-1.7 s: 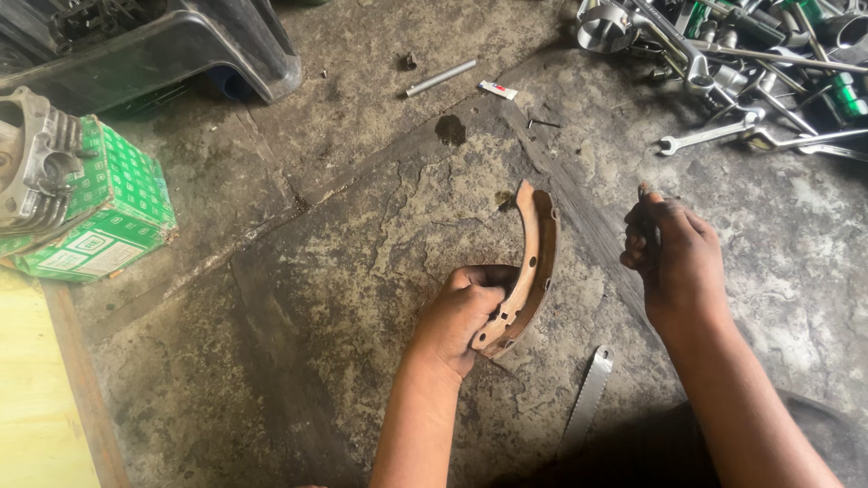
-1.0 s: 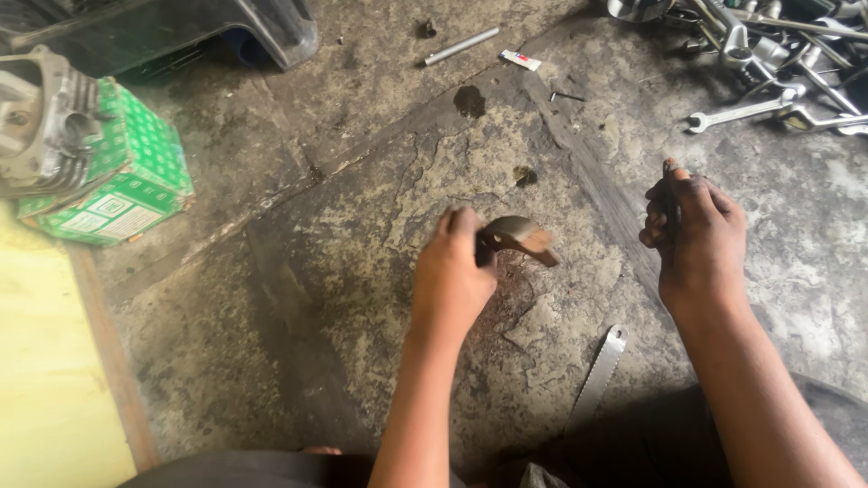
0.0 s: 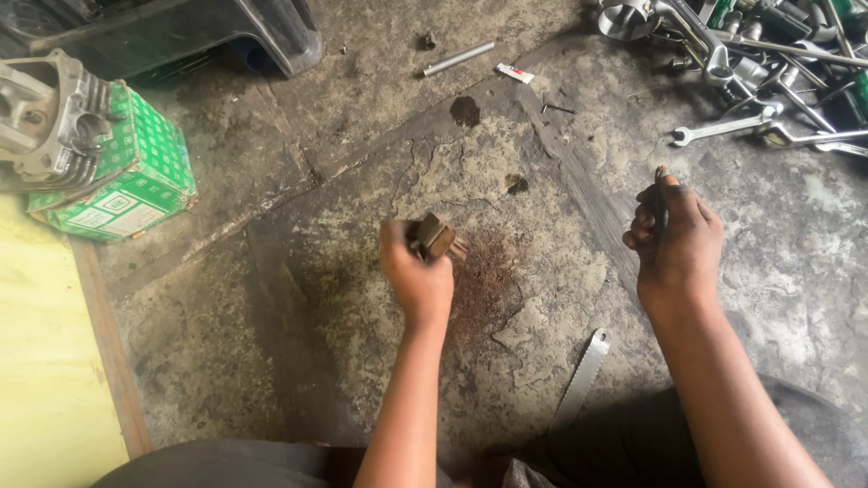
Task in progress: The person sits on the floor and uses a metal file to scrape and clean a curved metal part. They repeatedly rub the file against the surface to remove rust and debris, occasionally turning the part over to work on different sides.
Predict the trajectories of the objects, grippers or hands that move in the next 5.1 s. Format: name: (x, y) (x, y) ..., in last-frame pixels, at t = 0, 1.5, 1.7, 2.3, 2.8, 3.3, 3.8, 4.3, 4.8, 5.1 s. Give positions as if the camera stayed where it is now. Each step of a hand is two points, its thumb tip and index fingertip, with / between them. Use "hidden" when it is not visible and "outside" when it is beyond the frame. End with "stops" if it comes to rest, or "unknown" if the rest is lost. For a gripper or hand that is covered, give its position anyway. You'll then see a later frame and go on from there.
rusty curved brake shoe: (435, 239) (463, 212) (487, 216) (504, 226) (509, 230) (501, 228) (517, 233) (530, 251) (534, 247) (519, 241)
small dark metal file: (659, 201) (634, 210) (620, 210) (607, 212) (571, 210) (553, 217) (572, 207) (564, 217) (561, 220) (555, 219)
left hand: (437, 242)/(428, 232) (461, 233)/(460, 214) (494, 227)/(496, 205) (494, 244)/(516, 209) (498, 237)/(513, 240) (498, 254)/(523, 223) (518, 264)/(533, 230) (527, 280)/(522, 227) (542, 251)/(539, 248) (525, 227)/(524, 238)
right hand: (669, 178)/(653, 196) (643, 187)/(628, 204) (630, 190)/(616, 206) (615, 193)/(599, 209) (579, 210)/(562, 212) (557, 216)/(541, 197) (582, 206)/(561, 192) (563, 221)/(553, 225) (562, 223)/(547, 230) (565, 219)/(552, 233)

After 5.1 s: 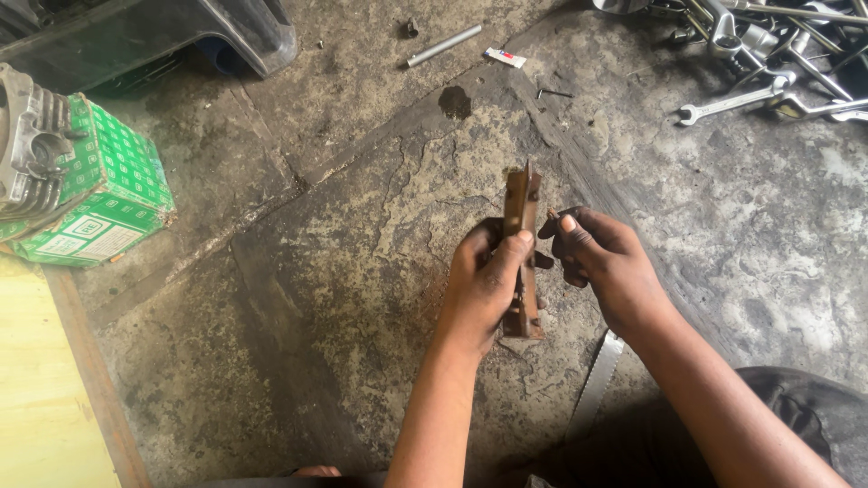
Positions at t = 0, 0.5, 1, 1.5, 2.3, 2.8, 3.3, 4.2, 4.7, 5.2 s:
rusty curved brake shoe: (521, 252) (557, 290) (564, 299) (519, 258) (544, 256) (551, 249) (526, 235) (541, 230) (544, 226) (531, 249)
small dark metal file: (557, 221) (586, 226) (569, 233) (547, 258) (576, 230) (580, 252) (592, 216) (571, 231) (574, 211) (585, 212)
left hand: (527, 239)/(526, 246) (547, 268)/(570, 279) (572, 318)/(579, 337) (519, 239)/(527, 267) (539, 271)/(539, 301) (541, 260)/(545, 286) (527, 247)/(525, 279) (558, 237)/(537, 231) (565, 233)/(538, 218) (529, 241)/(543, 263)
right hand: (568, 220)/(555, 236) (585, 215)/(559, 234) (574, 234)/(567, 240) (555, 265)/(569, 265) (560, 236)/(572, 244) (559, 253)/(565, 262) (604, 203)/(593, 203) (575, 243)/(570, 229) (586, 223)/(547, 216) (592, 214)/(568, 215)

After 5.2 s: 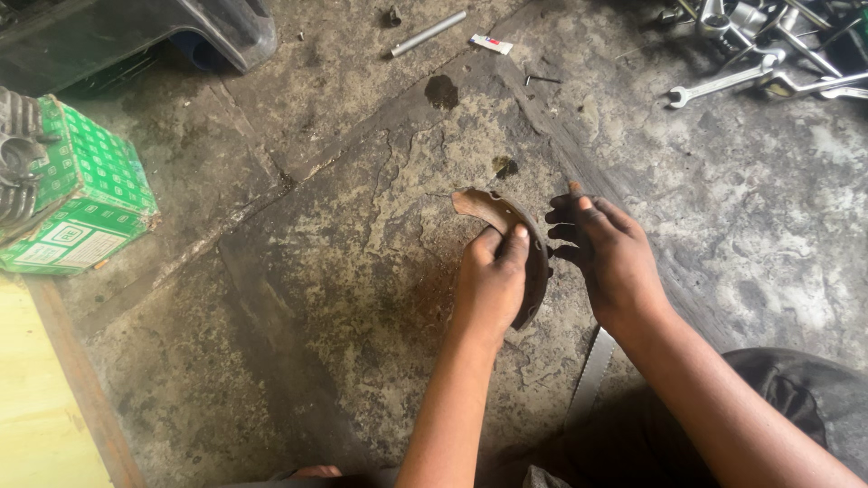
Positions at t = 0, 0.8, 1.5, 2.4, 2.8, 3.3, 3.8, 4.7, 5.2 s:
rusty curved brake shoe: (523, 239) (501, 245) (518, 247) (517, 260) (498, 253) (497, 269) (504, 283) (502, 290) (506, 290)
small dark metal file: (578, 198) (558, 202) (572, 198) (570, 203) (566, 208) (566, 202) (558, 227) (524, 265) (522, 283)
left hand: (521, 231)/(536, 252) (455, 204)/(516, 233) (477, 204)/(561, 221) (501, 216)/(513, 238) (494, 217)/(492, 252) (491, 242)/(488, 267) (477, 263)/(477, 272) (496, 316)/(476, 290) (481, 311)/(483, 313)
right hand: (585, 201)/(560, 202) (566, 211)/(556, 194) (584, 198)/(565, 201) (573, 197)/(563, 223) (563, 207)/(563, 210) (561, 202)/(564, 203) (539, 230)/(542, 222) (513, 269)/(517, 258) (509, 285)/(517, 277)

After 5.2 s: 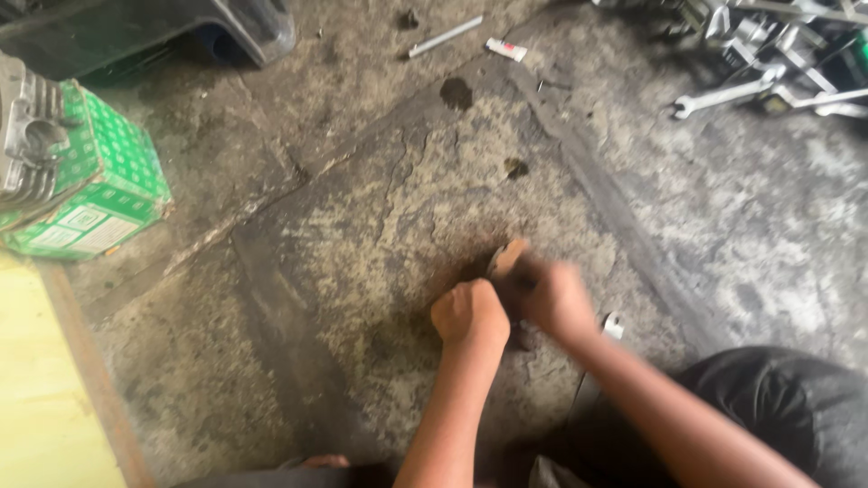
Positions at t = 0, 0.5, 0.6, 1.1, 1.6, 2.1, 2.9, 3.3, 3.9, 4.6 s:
rusty curved brake shoe: (507, 285) (511, 288) (514, 282) (518, 277) (498, 276) (505, 317) (504, 323) (503, 326) (501, 317) (495, 309)
small dark metal file: (523, 278) (552, 239) (552, 235) (567, 213) (535, 238) (524, 272) (520, 267) (509, 292) (514, 283) (506, 310)
left hand: (483, 305)/(484, 307) (487, 302)/(488, 304) (490, 299)/(490, 304) (511, 306)/(507, 318) (478, 300)/(476, 306) (518, 360)/(488, 244) (506, 365)/(479, 262) (500, 360)/(480, 254) (511, 362)/(484, 249) (494, 345)/(493, 243)
right hand: (511, 279)/(519, 272) (542, 245)/(546, 230) (548, 244)/(548, 224) (565, 209)/(571, 209) (545, 238)/(545, 228) (521, 279)/(521, 266) (508, 280)/(511, 265) (496, 307)/(504, 293) (497, 290)/(504, 284) (497, 295)/(506, 289)

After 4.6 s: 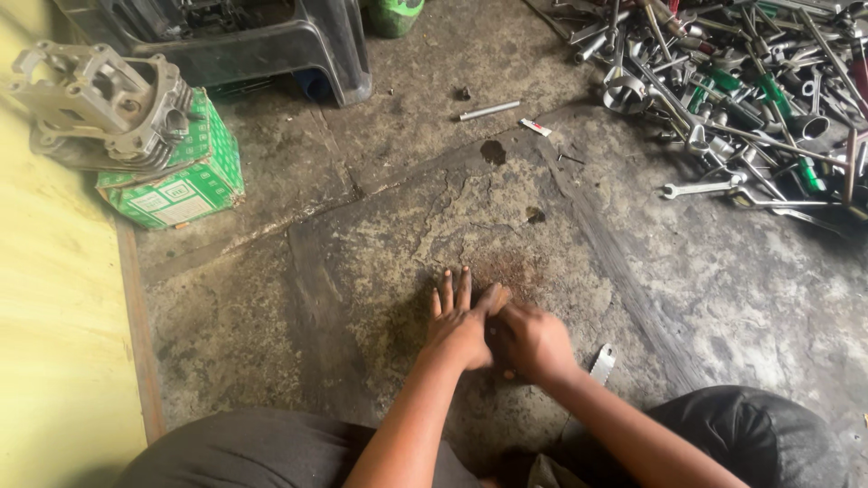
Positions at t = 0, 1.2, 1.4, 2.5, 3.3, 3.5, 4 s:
small dark metal file: (505, 329) (512, 305) (508, 317) (508, 327) (513, 313) (523, 295) (515, 309)
left hand: (489, 365)/(497, 276) (511, 375)/(493, 281) (516, 376)/(495, 279) (507, 368)/(503, 274) (512, 369)/(500, 280) (513, 377)/(495, 283) (517, 377)/(500, 275)
right hand: (499, 316)/(506, 311) (507, 300)/(512, 296) (501, 304)/(503, 301) (501, 318)/(512, 316) (505, 319)/(508, 314) (514, 302)/(519, 298) (508, 301)/(513, 299)

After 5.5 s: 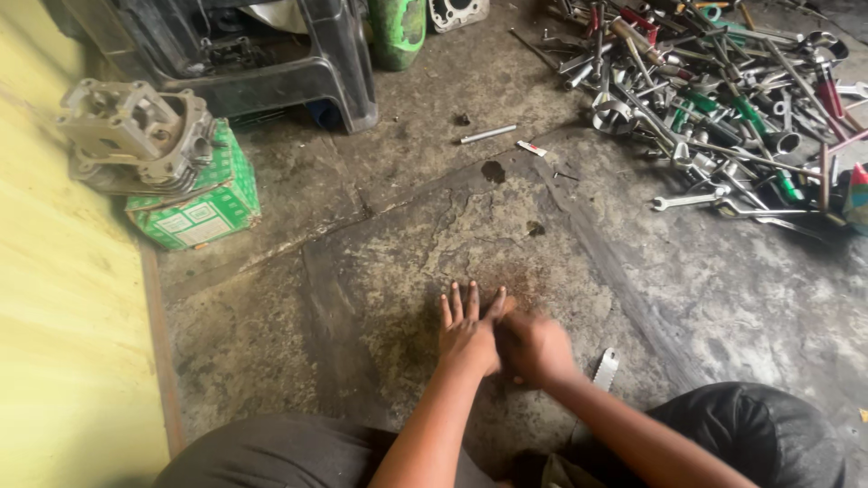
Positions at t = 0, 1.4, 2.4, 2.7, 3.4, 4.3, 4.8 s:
small dark metal file: (509, 335) (519, 314) (507, 333) (517, 316) (504, 327) (520, 313) (515, 329)
left hand: (507, 368)/(505, 282) (518, 387)/(499, 294) (516, 385)/(504, 293) (517, 381)/(504, 291) (513, 383)/(501, 291) (512, 382)/(498, 289) (495, 370)/(502, 285)
right hand: (503, 327)/(505, 322) (513, 310)/(519, 305) (506, 318)/(511, 317) (513, 310)/(519, 306) (503, 330)/(505, 323) (522, 321)/(512, 313) (535, 326)/(505, 311)

